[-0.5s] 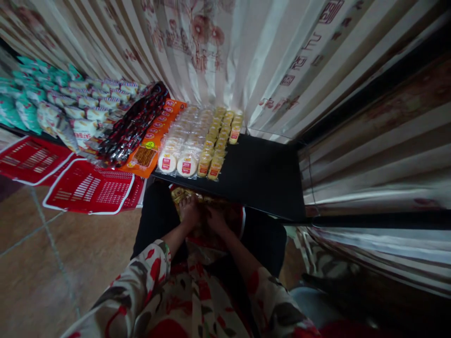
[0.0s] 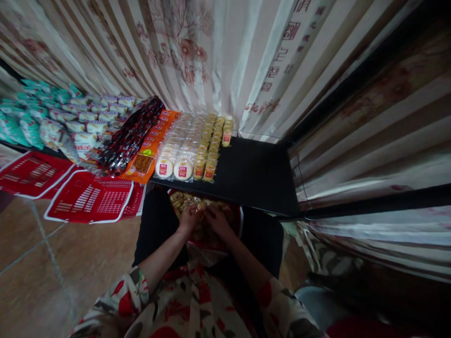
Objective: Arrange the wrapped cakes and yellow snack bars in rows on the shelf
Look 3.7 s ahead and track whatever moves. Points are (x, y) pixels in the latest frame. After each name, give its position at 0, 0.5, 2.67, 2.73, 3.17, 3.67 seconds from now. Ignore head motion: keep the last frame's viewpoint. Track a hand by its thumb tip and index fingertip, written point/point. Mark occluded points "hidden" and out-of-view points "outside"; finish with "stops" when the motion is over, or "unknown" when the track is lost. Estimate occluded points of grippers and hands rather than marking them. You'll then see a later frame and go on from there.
yellow wrapped snack bar: hidden (219, 200) hidden (228, 141) stops
right hand: (206, 213)/(204, 207) (223, 207)/(222, 197) unknown

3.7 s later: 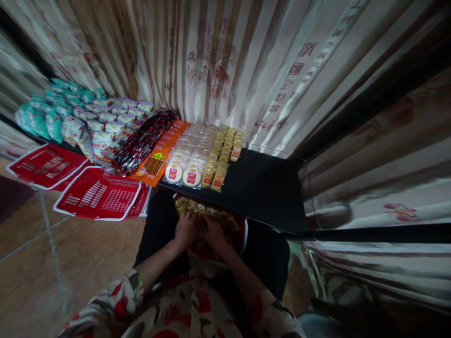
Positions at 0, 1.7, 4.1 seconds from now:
yellow wrapped snack bar: hidden (244, 220) (241, 153)
left hand: (195, 223)/(199, 217) (226, 214)/(227, 205) (240, 171)/(238, 164)
right hand: (205, 226)/(199, 216) (250, 218)/(242, 219) (238, 162)/(241, 157)

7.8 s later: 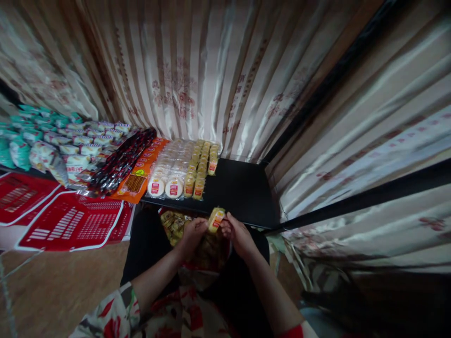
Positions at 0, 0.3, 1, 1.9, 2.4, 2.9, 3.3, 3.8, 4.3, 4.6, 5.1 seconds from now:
yellow wrapped snack bar: (216, 221) (219, 210) (216, 171) (212, 170) stops
left hand: (207, 223)/(210, 226) (211, 212)/(214, 216) (218, 187)/(216, 180) (216, 181)/(216, 175) (215, 179)/(217, 176) (216, 180)/(215, 176) (214, 180)/(215, 176) (214, 179)/(215, 175) (215, 182)/(217, 176) (219, 189)/(224, 187) (188, 231)/(189, 230)
right hand: (227, 214)/(221, 218) (221, 214)/(220, 207) (217, 175)/(219, 170) unknown

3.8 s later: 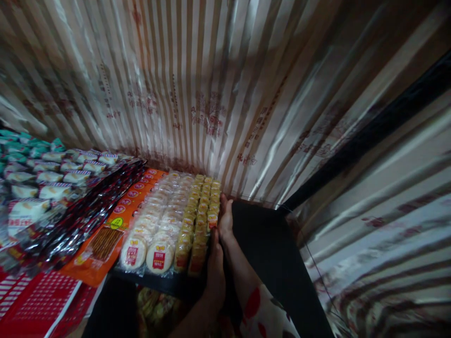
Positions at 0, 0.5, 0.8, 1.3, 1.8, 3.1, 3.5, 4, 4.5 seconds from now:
yellow wrapped snack bar: hidden hidden hidden hidden hidden outside (231, 305) (217, 238) (212, 228)
left hand: (216, 243)/(217, 231) (217, 249)/(220, 235) (225, 266)/(231, 257) (172, 335)/(175, 329) (169, 324)/(170, 318) (208, 323)/(214, 309) (230, 293)/(228, 272) (224, 274)/(217, 251) (220, 259)/(214, 240)
right hand: (230, 201)/(220, 193) (235, 207)/(229, 200) (244, 240)/(237, 231) outside/(179, 333) outside/(176, 328) outside/(211, 330) (230, 316)/(230, 302) (218, 247)/(218, 242) (215, 241)/(215, 229)

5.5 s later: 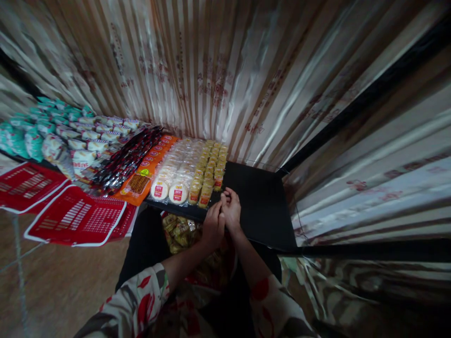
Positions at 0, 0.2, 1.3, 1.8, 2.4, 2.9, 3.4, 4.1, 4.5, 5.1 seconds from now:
yellow wrapped snack bar: hidden hidden hidden hidden (208, 242) (225, 217) (220, 190) (216, 188) stops
left hand: (221, 214)/(223, 202) (214, 244)/(219, 232) unknown
right hand: (223, 194)/(225, 189) (221, 224)/(217, 217) (220, 240)/(216, 239) (219, 238)/(216, 229) (211, 249)/(213, 240) (227, 222)/(228, 213) (223, 195)/(224, 187) (220, 194)/(219, 184) (222, 203)/(223, 193) (222, 250)/(219, 247)

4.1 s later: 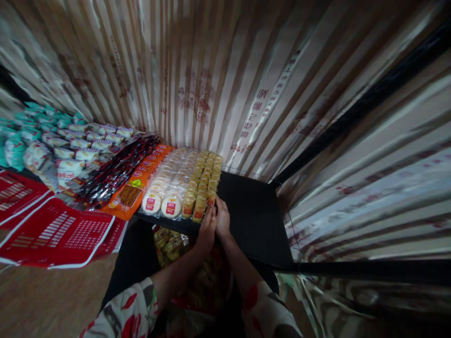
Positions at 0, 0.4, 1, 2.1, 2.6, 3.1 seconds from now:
yellow wrapped snack bar: hidden hidden hidden hidden (219, 236) (216, 210)
left hand: (214, 217)/(214, 207) (211, 227)/(217, 219) unknown
right hand: (215, 206)/(214, 195) (217, 216)/(218, 205) (217, 267)/(213, 264) (221, 262)/(213, 252) (220, 249)/(221, 238) (219, 219)/(219, 212)

